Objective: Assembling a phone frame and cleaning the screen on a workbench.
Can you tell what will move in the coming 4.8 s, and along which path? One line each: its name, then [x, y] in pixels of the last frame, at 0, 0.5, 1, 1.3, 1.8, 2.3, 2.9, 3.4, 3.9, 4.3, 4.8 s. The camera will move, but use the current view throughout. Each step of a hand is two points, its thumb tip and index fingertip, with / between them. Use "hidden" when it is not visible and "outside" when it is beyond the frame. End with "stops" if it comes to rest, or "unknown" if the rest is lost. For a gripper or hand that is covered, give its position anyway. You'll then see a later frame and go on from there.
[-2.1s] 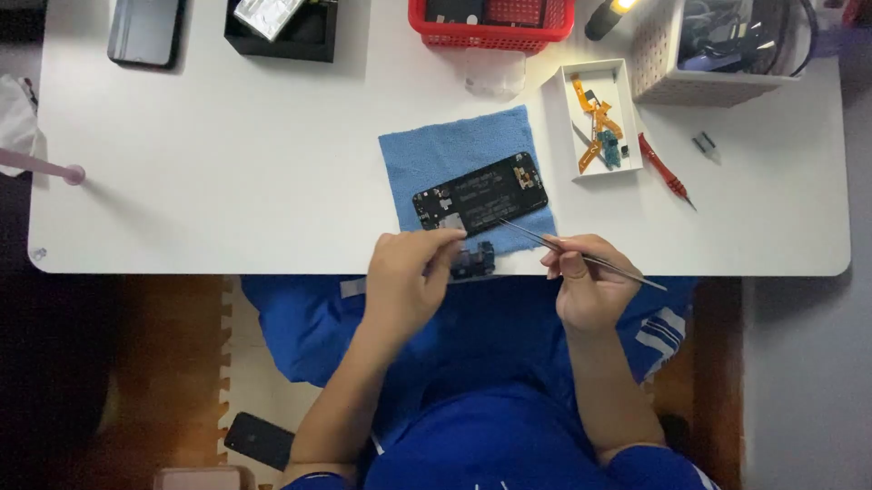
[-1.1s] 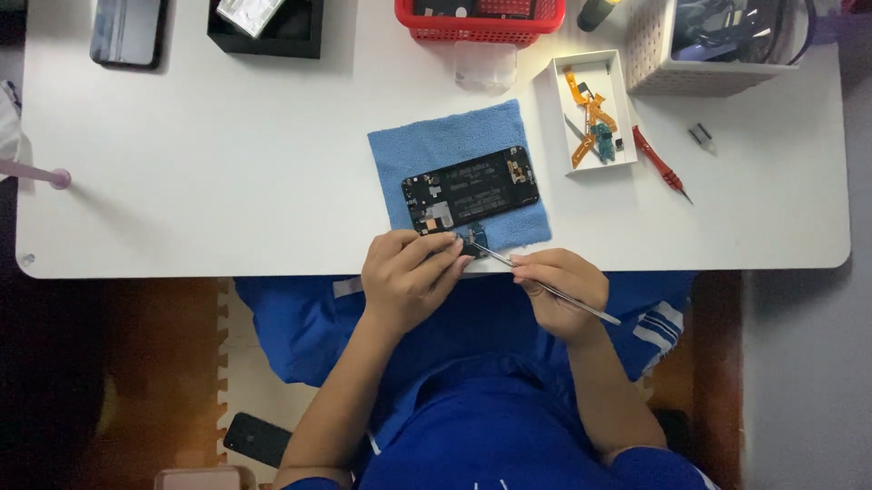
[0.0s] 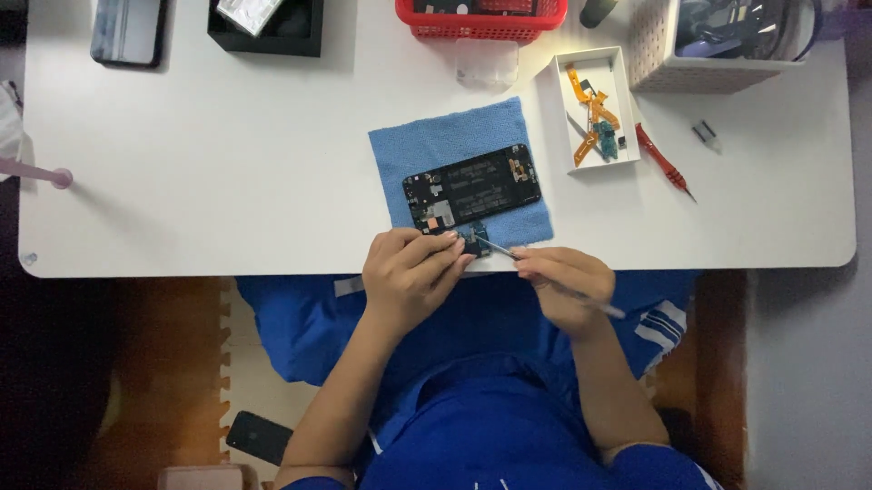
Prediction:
metal tweezers: [550, 276] [545, 278] [536, 276] [552, 272] [552, 262] [536, 289] [553, 272] [533, 303] [570, 286] stops
right hand: [515, 249]/[518, 254] [505, 249]/[508, 254] [511, 256]/[503, 256] [509, 257]/[510, 259] [506, 248]/[507, 254] [516, 280]/[506, 274] [515, 260]/[510, 261] [518, 293]/[502, 279] [530, 265]/[532, 268] [522, 262]/[527, 264] [524, 261]/[525, 266]

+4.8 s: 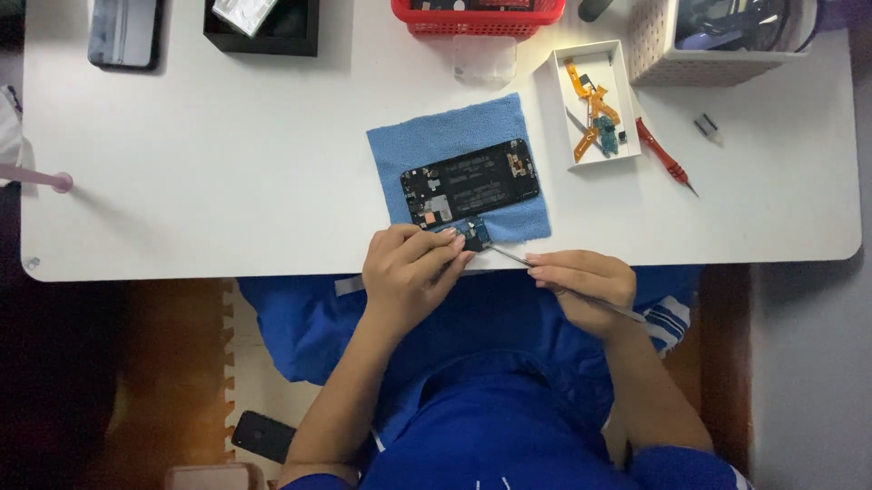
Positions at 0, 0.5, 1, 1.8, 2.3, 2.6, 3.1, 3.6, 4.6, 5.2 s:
metal tweezers: [567, 283] [568, 283] [560, 295] [552, 300] [556, 294] [558, 294] [552, 301] [637, 243] [628, 232] [628, 235]
phone circuit board: [466, 237] [465, 237] [467, 237] [465, 236] [466, 236] [465, 235] [466, 237] [462, 241] [464, 256] [404, 207]
left hand: [468, 248]/[458, 246] [468, 248]/[459, 248] [468, 249]/[459, 249] [469, 250]/[459, 248] [468, 248]/[459, 246] [468, 249]/[459, 249] [468, 249]/[460, 244] [468, 252]/[453, 231] [477, 269]/[425, 267] [424, 220]/[358, 247]
right hand: [522, 260]/[524, 265] [524, 262]/[528, 265] [534, 285]/[526, 279] [525, 294]/[519, 286] [533, 281]/[525, 280] [531, 284]/[525, 279] [533, 292]/[519, 283] [617, 241]/[617, 217] [600, 209]/[601, 201] [603, 212]/[605, 203]

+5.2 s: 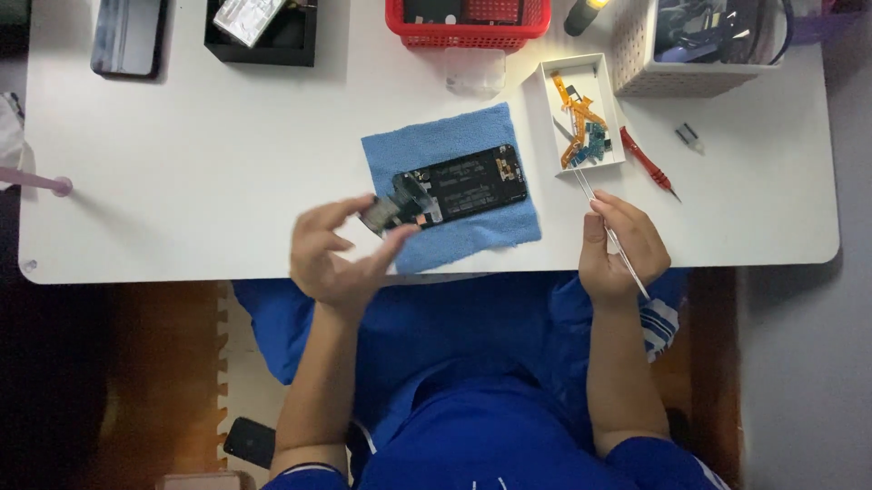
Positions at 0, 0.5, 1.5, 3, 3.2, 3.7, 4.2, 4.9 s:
metal tweezers: [612, 233] [613, 234] [631, 231] [634, 222] [635, 224] [633, 219] [678, 244] [719, 124]
phone circuit board: [396, 206] [428, 191] [457, 118] [590, 129] stops
phone screen assembly: [461, 185] [461, 185] [461, 185] [449, 173] [449, 54] outside outside outside
blue cleaning cloth: [452, 189] [452, 189] [452, 189] [452, 189] [452, 189] [452, 189] [428, 211] [443, 223]
left hand: [415, 219]/[352, 244] [437, 222]/[407, 159] [453, 129]/[454, 132] [457, 155]/[434, 161] [421, 16]/[414, 19] outside [422, 247]/[400, 181] [416, 251]/[407, 235]
right hand: [588, 212]/[590, 203] [591, 209]/[591, 202] [619, 205]/[615, 201] [627, 200]/[622, 195] [629, 201]/[623, 196] [633, 206]/[626, 195] [659, 233]/[623, 240] [689, 196]/[690, 193]

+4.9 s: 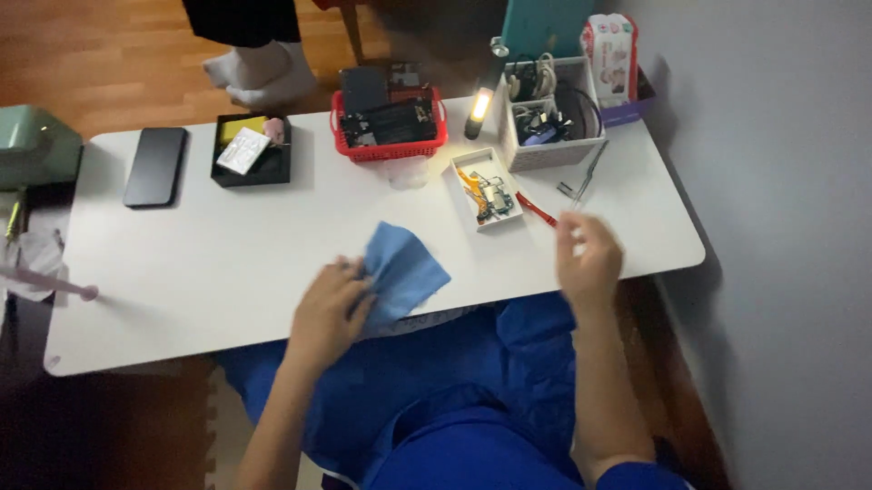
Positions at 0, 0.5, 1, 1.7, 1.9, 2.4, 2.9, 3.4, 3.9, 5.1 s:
blue cleaning cloth: [398, 275] [443, 365] [361, 232] [378, 226] [378, 257] [372, 202] [378, 258] [379, 226] [383, 203] [374, 237]
left hand: [379, 298]/[371, 287] [390, 346]/[407, 347] [276, 363]/[306, 325] [355, 236]/[355, 218] [351, 269]/[354, 251] [328, 205]/[330, 203] [328, 243]/[329, 239] [317, 205]/[316, 201] [341, 166]/[337, 166] [360, 258]/[346, 223]
right hand: [559, 222]/[560, 220] [465, 397]/[423, 281] [512, 316]/[484, 294] [401, 214]/[385, 194] [403, 259]/[400, 238] [414, 174]/[426, 176] [443, 234]/[442, 227] [426, 258]/[439, 250] [382, 183]/[379, 156] [363, 249]/[361, 211]

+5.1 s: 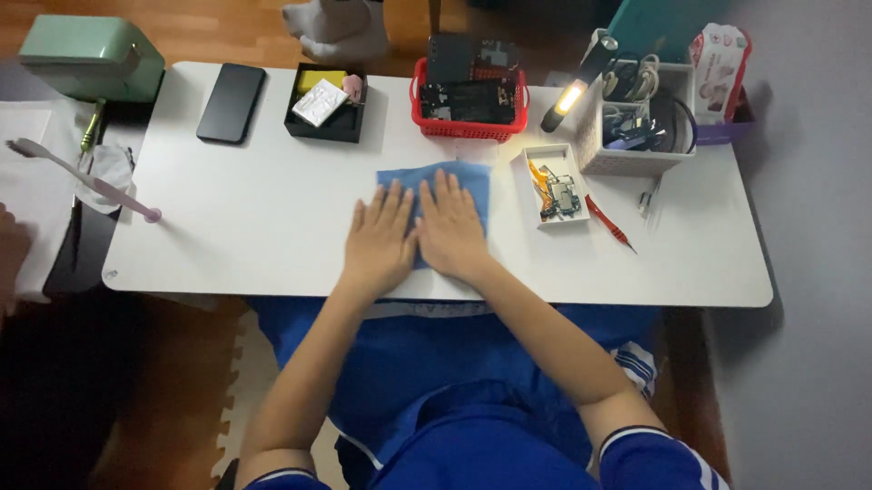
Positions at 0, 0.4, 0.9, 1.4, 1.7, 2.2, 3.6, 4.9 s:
blue cleaning cloth: [433, 214] [415, 249] [461, 228] [458, 247] [454, 251] [463, 243] [481, 284] [481, 284]
left hand: [418, 232]/[410, 194] [402, 276]/[388, 233] [444, 244]/[428, 205] [447, 262]/[425, 221] [435, 244]/[405, 206] [443, 298]/[441, 280] [392, 92]/[385, 91] [398, 237]/[390, 206]
right hand: [420, 223]/[425, 185] [405, 265]/[406, 225] [447, 237]/[450, 200] [492, 283]/[508, 245] [495, 293]/[512, 253] [480, 300]/[494, 278] [518, 141]/[520, 106] [518, 247]/[515, 221]

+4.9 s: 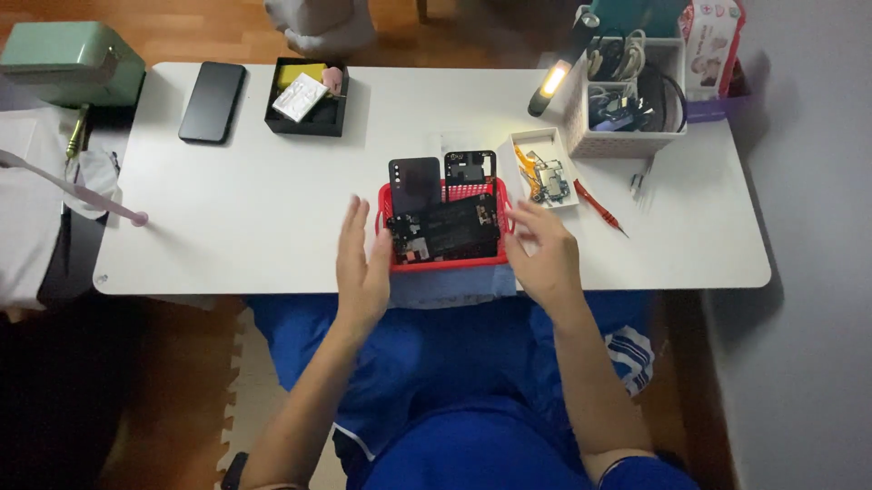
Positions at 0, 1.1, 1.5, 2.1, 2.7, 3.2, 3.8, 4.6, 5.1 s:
phone screen assembly: [444, 231] [452, 258] [445, 274] [402, 287] [401, 266] [416, 241] [414, 243] [412, 252] [412, 252]
blue cleaning cloth: [450, 284] [450, 284] [450, 284] [450, 284] [450, 284] [450, 284] [442, 240] [444, 249] [444, 249]
red plastic basket: [444, 225] [444, 225] [444, 225] [444, 225] [527, 156] [576, 227] [555, 239] [552, 256] [658, 250]
dark phone back cover: [416, 192] [416, 192] [416, 192] [416, 192] [492, 133] [549, 203] [528, 214] [412, 168] [463, 249]
black hollow phone frame: [471, 188] [471, 188] [471, 188] [471, 188] [555, 145] [606, 215] [583, 225] [576, 237] [692, 239]
left hand: [380, 233]/[371, 202] [431, 258]/[429, 256] [427, 296]/[423, 294] [402, 295]/[424, 290] [411, 275]/[420, 271] [409, 251]/[442, 240] [389, 254]/[431, 239] [392, 147]/[372, 116] [472, 222]/[474, 196]
right hand: [504, 237]/[500, 212] [478, 247]/[480, 249] [481, 288]/[466, 287] [455, 302]/[443, 310] [528, 204]/[530, 204] [581, 271]/[583, 270] [570, 282]/[564, 280] [580, 300]/[563, 293] [667, 303]/[654, 298]

